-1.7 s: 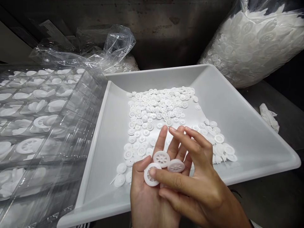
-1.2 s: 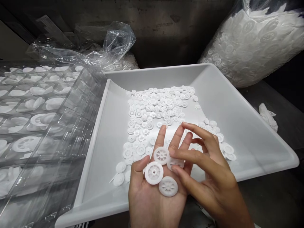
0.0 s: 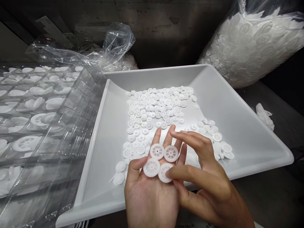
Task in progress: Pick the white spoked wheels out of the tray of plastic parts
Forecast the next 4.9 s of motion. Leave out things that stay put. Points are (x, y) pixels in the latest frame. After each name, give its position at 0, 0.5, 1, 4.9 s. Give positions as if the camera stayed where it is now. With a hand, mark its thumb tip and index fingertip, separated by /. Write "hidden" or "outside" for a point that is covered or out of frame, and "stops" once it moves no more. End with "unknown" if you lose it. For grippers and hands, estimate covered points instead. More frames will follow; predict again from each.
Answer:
left hand: (151, 153)/(160, 130) (150, 151)/(160, 130) (170, 150)/(161, 134) unknown
right hand: (181, 173)/(168, 179) (176, 164)/(177, 142) (175, 166)/(172, 155) (165, 129)/(159, 104)

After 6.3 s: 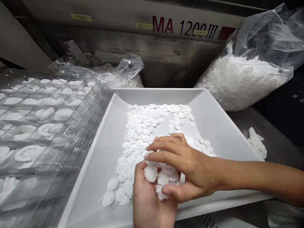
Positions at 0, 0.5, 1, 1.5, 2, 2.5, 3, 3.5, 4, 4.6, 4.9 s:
left hand: (152, 161)/(156, 148) (156, 158)/(156, 141) (154, 157)/(156, 140) (157, 158)/(155, 141) (157, 158)/(157, 141) (158, 158)/(158, 143) (157, 159)/(156, 143) (156, 159)/(158, 140) (151, 159)/(155, 141) stops
right hand: (163, 198)/(148, 162) (166, 189)/(155, 162) (172, 167)/(159, 145) (170, 160)/(160, 140) (171, 156)/(161, 139) (173, 158)/(161, 143) (172, 164)/(159, 143) (169, 155)/(160, 136) (169, 157)/(160, 136) (173, 165)/(170, 149) (171, 157)/(178, 154)

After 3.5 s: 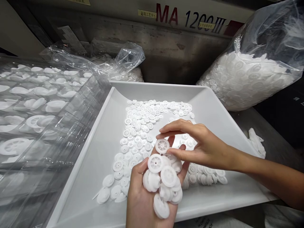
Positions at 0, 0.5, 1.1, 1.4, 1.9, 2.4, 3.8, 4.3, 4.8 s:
handful of white spoked wheels: (163, 178) (162, 178) (161, 177) (161, 177) (160, 176) (159, 175) (156, 173) (154, 173) (153, 173)
left hand: (155, 157)/(157, 138) (150, 157)/(154, 138) (152, 156)/(153, 139) (152, 156)/(152, 139) (148, 157)/(149, 142) (150, 154)/(150, 139) (144, 154)/(146, 140) (139, 159)/(141, 141) (141, 157)/(141, 139)
right hand: (169, 154)/(160, 134) (169, 156)/(161, 134) (173, 165)/(170, 148) (171, 156)/(178, 153) (174, 146)/(177, 149) (173, 140)/(172, 142) (177, 158)/(173, 149) (179, 155)/(184, 166) (183, 155)/(184, 164)

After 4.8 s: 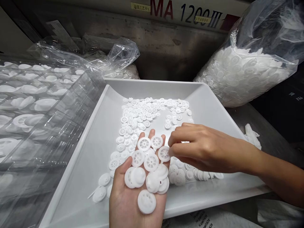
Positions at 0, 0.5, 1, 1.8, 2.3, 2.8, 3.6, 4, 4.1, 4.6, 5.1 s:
left hand: (135, 155)/(136, 137) (135, 156)/(136, 139) (136, 156)/(139, 139) (134, 157)/(140, 139) (137, 155)/(141, 137) (135, 156)/(141, 139) (140, 157)/(145, 138) (134, 158)/(141, 141) (135, 158)/(141, 140) stops
right hand: (178, 152)/(179, 160) (183, 153)/(181, 158) (176, 163)/(163, 144) (169, 167)/(158, 145) (170, 168)/(159, 155) (176, 147)/(163, 137) (170, 169)/(160, 169) (173, 182)/(164, 174) (173, 182)/(165, 176) (168, 146)/(165, 140) (170, 156)/(161, 141)

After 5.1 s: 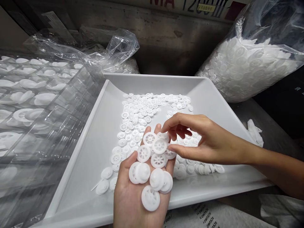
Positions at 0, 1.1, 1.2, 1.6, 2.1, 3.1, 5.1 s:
handful of white spoked wheels: (152, 168) (154, 169) (156, 169) (159, 167) (157, 167) (161, 167) (160, 168)
left hand: (140, 150)/(141, 132) (147, 151)/(147, 132) (146, 150)/(146, 132) (149, 148)/(150, 130) (147, 145)/(148, 129) (150, 147)/(151, 129) (152, 151)/(160, 137)
right hand: (171, 149)/(162, 134) (169, 159)/(166, 153) (170, 145)/(168, 143) (172, 132)/(174, 135) (170, 132)/(177, 137) (167, 135)/(168, 132) (176, 172)/(167, 180)

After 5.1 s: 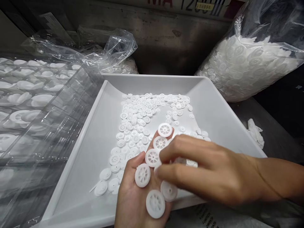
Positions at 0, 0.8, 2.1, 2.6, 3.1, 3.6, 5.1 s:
handful of white spoked wheels: (157, 169) (156, 166) (154, 163) (154, 165) (152, 166) (152, 166) (160, 170)
left hand: (149, 152)/(157, 138) (141, 146)/(145, 129) (137, 148)/(141, 129) (138, 147)/(142, 128) (142, 152)/(147, 132) (141, 155)/(153, 135) (145, 153)/(155, 140)
right hand: (171, 175)/(163, 182) (185, 134)/(176, 137) (179, 139)/(168, 126) (176, 142)/(165, 124) (169, 159)/(165, 159) (164, 188)/(161, 181) (172, 170)/(163, 148)

